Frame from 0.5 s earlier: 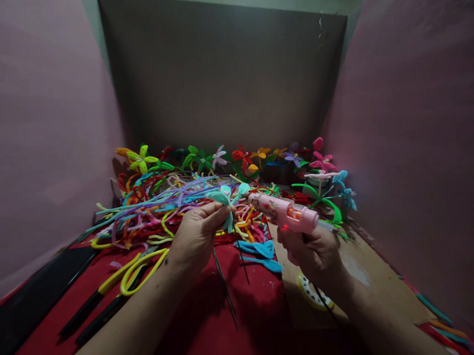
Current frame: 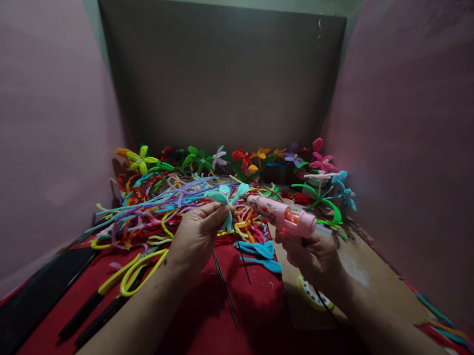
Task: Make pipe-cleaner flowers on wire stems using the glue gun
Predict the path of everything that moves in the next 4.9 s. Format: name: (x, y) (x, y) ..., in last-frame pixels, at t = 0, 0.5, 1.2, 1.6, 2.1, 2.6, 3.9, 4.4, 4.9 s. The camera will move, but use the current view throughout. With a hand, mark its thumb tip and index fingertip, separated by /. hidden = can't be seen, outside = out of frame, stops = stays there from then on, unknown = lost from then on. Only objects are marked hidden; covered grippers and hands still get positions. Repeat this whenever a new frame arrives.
mint pipe-cleaner flower on wire stem: (224, 202) (220, 199) (235, 206) (246, 221) (261, 239) (269, 240) (278, 245) (278, 244) (263, 229)
pink glue gun: hidden (294, 225) (373, 277) (391, 286) stops
mint pipe-cleaner petal: (242, 190) (240, 188) (257, 194) (279, 208) (302, 227) (298, 234) (297, 256) (299, 245) (278, 218)
left hand: (233, 206)/(236, 215) (227, 205)/(230, 208) (244, 213)/(244, 215) (253, 232)/(256, 236) (264, 253)/(268, 259) (273, 248)/(274, 267) (273, 252)/(275, 266) (274, 253)/(276, 268) (266, 244)/(271, 234)

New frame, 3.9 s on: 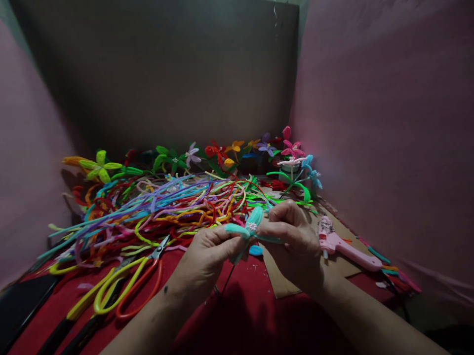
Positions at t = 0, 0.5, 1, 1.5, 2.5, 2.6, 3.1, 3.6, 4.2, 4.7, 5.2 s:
mint pipe-cleaner flower on wire stem: (250, 231) (249, 230) (235, 219) (230, 217) (235, 230) (234, 229) (240, 236) (240, 239) (223, 218) stops
mint pipe-cleaner petal: (267, 238) (267, 227) (248, 207) (242, 204) (253, 220) (251, 219) (255, 222) (252, 225) (233, 206) (233, 206) (230, 204)
mint pipe-cleaner petal: (286, 213) (286, 213) (286, 213) (286, 213) (286, 213) (286, 213) (286, 213) (286, 213) (286, 213) (273, 208) (281, 203)
left hand: (246, 238)/(249, 250) (246, 239)/(249, 252) (239, 232)/(243, 223) (238, 231)/(241, 225) (249, 250)/(253, 256) (246, 247)/(250, 248) (254, 254)/(254, 239) (253, 260)/(249, 253) (235, 229)/(231, 227) (235, 231)/(232, 229) (233, 225)/(232, 219)
right hand: (260, 230)/(256, 237) (259, 235)/(274, 219) (239, 249)/(234, 244) (236, 243)/(225, 239) (251, 252)/(244, 270) (254, 245)/(245, 262) (254, 239)/(252, 247) (258, 237)/(255, 250) (279, 203)/(274, 203) (270, 211)/(271, 204) (272, 197)/(266, 195)

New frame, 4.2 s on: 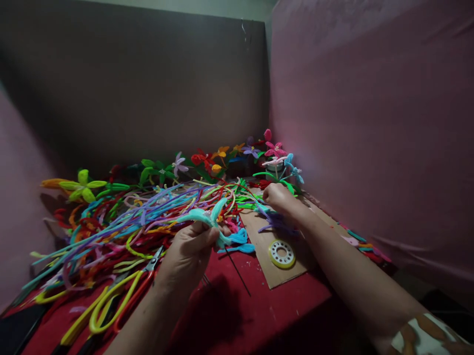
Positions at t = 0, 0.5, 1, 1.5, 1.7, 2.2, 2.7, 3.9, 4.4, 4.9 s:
mint pipe-cleaner flower on wire stem: (210, 221) (210, 221) (208, 219) (220, 225) (220, 225) (221, 225) (219, 225) (208, 218) stops
pink glue gun: (350, 241) (350, 241) (350, 241) (350, 241) (350, 241) (350, 241) (317, 230) (273, 235) (271, 238) (272, 239)
mint pipe-cleaner petal: (218, 208) (219, 209) (216, 207) (232, 215) (231, 211) (232, 212) (229, 211) (217, 206) stops
mint pipe-cleaner petal: (264, 208) (256, 206) (249, 199) hidden hidden hidden (253, 238) hidden hidden hidden
left hand: (222, 229)/(218, 228) (222, 231)/(220, 230) (220, 225)/(220, 221) (233, 237)/(236, 236) (234, 234)/(234, 231) (236, 235)/(234, 232) (232, 233)/(231, 230) (222, 229)/(224, 233) stops
right hand: (266, 201)/(262, 202) (259, 210)/(260, 203) (258, 196)/(252, 195) (245, 210)/(242, 208) (249, 209)/(242, 206) (258, 206)/(248, 206) (329, 237)/(317, 225) (282, 257)/(277, 261) (279, 258)/(274, 264) (279, 261)/(274, 263)

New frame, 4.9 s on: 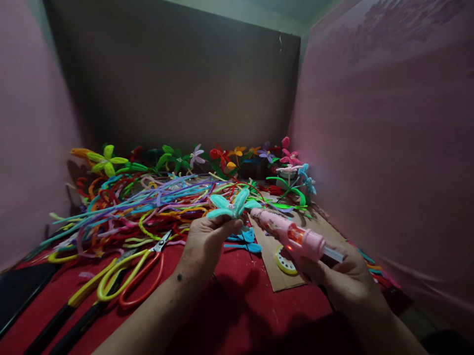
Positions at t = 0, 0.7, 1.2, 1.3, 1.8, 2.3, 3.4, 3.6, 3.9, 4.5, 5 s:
mint pipe-cleaner flower on wire stem: (231, 208) (231, 209) (233, 210) (233, 210) (231, 208) (229, 208) (239, 214) (243, 217) (248, 224) stops
pink glue gun: (294, 236) (295, 237) (294, 238) (294, 238) (320, 238) (329, 244) (334, 241) stops
mint pipe-cleaner petal: (241, 198) (242, 199) (243, 200) (243, 200) (241, 198) (239, 197) (250, 204) (252, 207) (260, 215) stops
mint pipe-cleaner petal: (253, 204) (253, 205) (254, 206) (254, 206) (254, 205) (254, 204) (273, 217) (289, 216) (276, 227) (271, 231) (267, 233)
left hand: (244, 221)/(245, 223) (244, 221)/(245, 223) (245, 222)/(249, 220) (245, 221)/(249, 219) (243, 221)/(244, 221) (242, 218)/(242, 220) (252, 228)/(255, 225) (252, 230)/(255, 233) (256, 240)/(259, 245) (257, 246)/(261, 247) (256, 244)/(259, 249)
right hand: (297, 259)/(290, 261) (297, 259)/(289, 258) (295, 258)/(289, 260) (296, 258)/(288, 258) (317, 257)/(308, 233) (339, 249)/(329, 241) (269, 219)/(274, 215) (279, 221)/(284, 215) (266, 232)/(267, 226) (265, 230)/(262, 230) (266, 230)/(263, 225)

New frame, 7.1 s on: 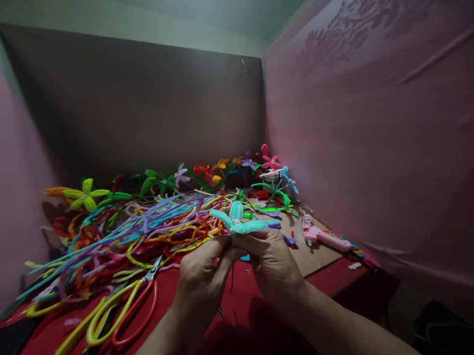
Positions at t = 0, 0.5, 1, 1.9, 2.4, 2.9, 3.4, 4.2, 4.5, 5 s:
mint pipe-cleaner flower on wire stem: (236, 224) (236, 232) (224, 224) (206, 210) (205, 212) (206, 215) (222, 221) (219, 222) (222, 221) (216, 218)
pink glue gun: (318, 235) (318, 235) (318, 235) (318, 235) (318, 235) (318, 235) (318, 235) (318, 235) (314, 232) (326, 226)
mint pipe-cleaner petal: (236, 211) (243, 218) (232, 211) hidden hidden hidden hidden hidden hidden hidden
mint pipe-cleaner petal: (251, 227) (249, 240) (233, 230) hidden hidden hidden hidden hidden hidden hidden
mint pipe-cleaner petal: (273, 222) (273, 222) (273, 222) (273, 222) (263, 207) (247, 204) (239, 210) (247, 211) (252, 215) (236, 217)
left hand: (240, 252)/(243, 247) (234, 253)/(239, 261) (235, 244)/(235, 235) (219, 225)/(217, 227) (219, 224)/(218, 229) (217, 225)/(217, 228) (231, 232)/(234, 233) (231, 234)/(228, 235) (233, 235)/(232, 235) (229, 231)/(229, 231)
right hand: (235, 237)/(235, 237) (232, 250)/(238, 250) (223, 237)/(220, 233) (263, 219)/(264, 219) (267, 210)/(265, 211) (256, 203)/(253, 201) (237, 230)/(227, 229) (247, 218)/(237, 213) (314, 224)/(304, 211) (323, 236)/(316, 226)

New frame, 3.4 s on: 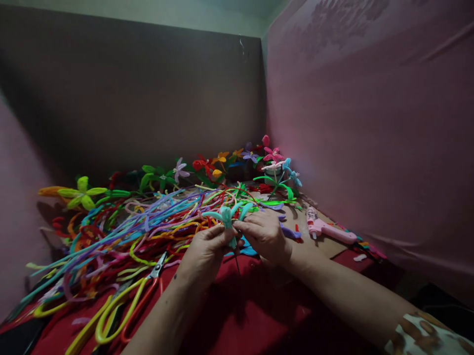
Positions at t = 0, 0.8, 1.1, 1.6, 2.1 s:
mint pipe-cleaner flower on wire stem: (226, 218) (223, 219) (226, 218) (220, 215) (186, 202)
pink glue gun: (323, 228) (323, 228) (320, 225) (332, 219) (255, 197)
mint pipe-cleaner petal: (247, 209) (271, 207) hidden hidden (169, 198)
left hand: (236, 230)/(238, 230) (236, 232)/(232, 232) (238, 233)/(237, 233) (233, 229)/(233, 228) (203, 213)/(202, 216)
right hand: (241, 226)/(231, 226) (251, 214)/(241, 209) (320, 218)/(309, 204) (329, 229)/(321, 218) (257, 215)/(251, 222)

